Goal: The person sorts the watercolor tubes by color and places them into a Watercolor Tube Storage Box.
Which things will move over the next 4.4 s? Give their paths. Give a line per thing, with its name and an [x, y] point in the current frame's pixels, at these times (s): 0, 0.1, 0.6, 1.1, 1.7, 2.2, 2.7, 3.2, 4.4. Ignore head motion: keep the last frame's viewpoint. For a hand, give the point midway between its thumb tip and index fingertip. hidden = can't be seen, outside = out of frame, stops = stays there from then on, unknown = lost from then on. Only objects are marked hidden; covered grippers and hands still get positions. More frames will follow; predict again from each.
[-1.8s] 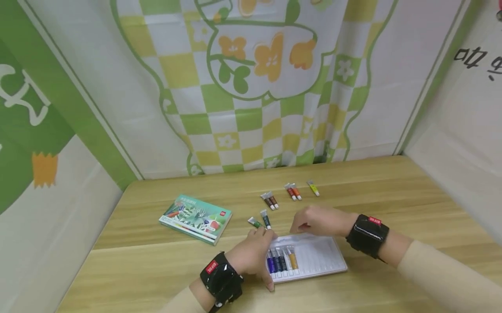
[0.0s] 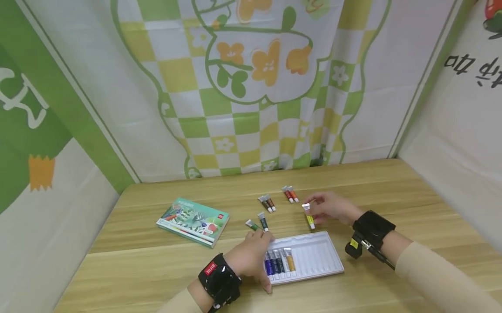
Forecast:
yellow paint tube: [309, 217] [309, 224] [298, 258] stops
right hand: [296, 208] [296, 214] [286, 245] [285, 251] [288, 259] [289, 258] [289, 241] [289, 193] [287, 189]

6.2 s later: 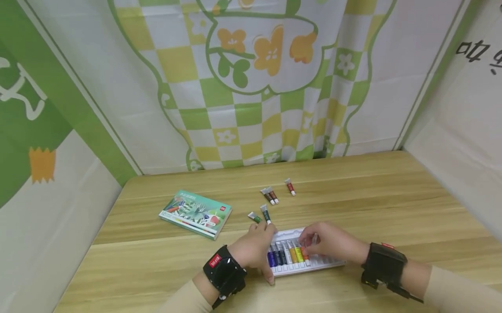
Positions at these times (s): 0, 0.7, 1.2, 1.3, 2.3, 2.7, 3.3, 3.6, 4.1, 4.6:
red paint tube: [290, 187] [290, 187] [290, 187] [290, 187] [291, 187] [291, 186] [288, 195] [292, 206] [307, 238] [311, 246]
right hand: [292, 247] [296, 253] [295, 251] [295, 244] [280, 180] [280, 183] [276, 189] [281, 199] [296, 222] [299, 229]

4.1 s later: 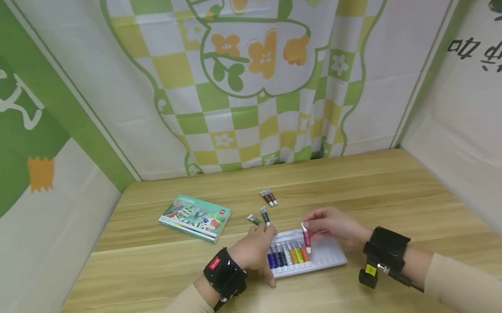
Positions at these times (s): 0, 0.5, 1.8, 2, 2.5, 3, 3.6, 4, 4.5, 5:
red paint tube: [307, 238] [310, 246] [309, 251] stops
green paint tube: [254, 220] [254, 220] [254, 220] [254, 220] [254, 220] [254, 220] [254, 220] [254, 220] [261, 223] [265, 220]
left hand: [270, 256] [270, 255] [270, 254] [270, 255] [269, 256] [269, 255] [270, 251] [247, 215] [251, 220] [251, 219]
right hand: [295, 223] [298, 229] [299, 249] [299, 249] [313, 238] [322, 243] [315, 243] stops

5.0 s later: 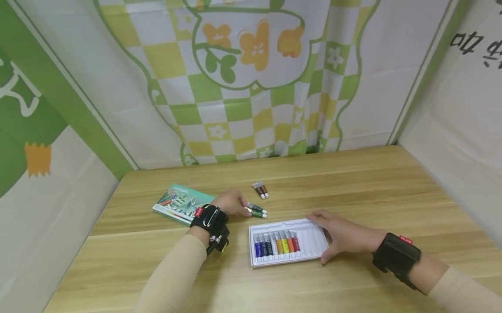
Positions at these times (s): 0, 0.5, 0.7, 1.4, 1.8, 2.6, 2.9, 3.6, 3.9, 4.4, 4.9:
green paint tube: [256, 213] [250, 213] [254, 212] [299, 229] [301, 239] [302, 245] stops
left hand: [241, 211] [241, 208] [245, 206] [290, 217] [294, 226] [295, 234] [295, 237] [294, 240] [280, 223] [250, 209] [253, 212]

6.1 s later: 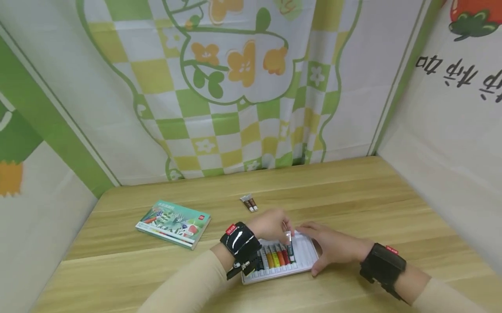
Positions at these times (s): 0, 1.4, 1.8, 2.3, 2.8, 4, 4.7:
dark green paint tube: [290, 250] [297, 256] stops
dark brown paint tube: [246, 203] [246, 203] [246, 203] [246, 203] [246, 203] [241, 210] [284, 229]
left hand: [282, 239] [292, 247] [290, 252] [290, 254] [281, 239] [237, 203] [278, 220]

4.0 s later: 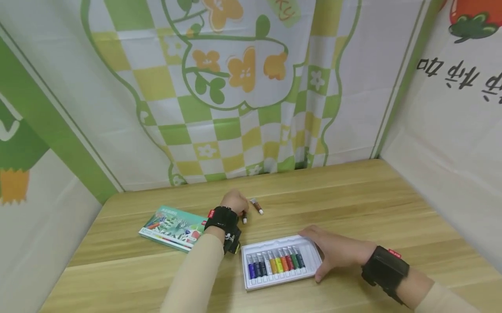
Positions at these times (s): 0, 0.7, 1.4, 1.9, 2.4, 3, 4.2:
dark brown paint tube: [244, 215] [287, 233] [303, 252] [305, 257] stops
left hand: [240, 207] [281, 224] [298, 244] [296, 245] [298, 252] [298, 258] [250, 202]

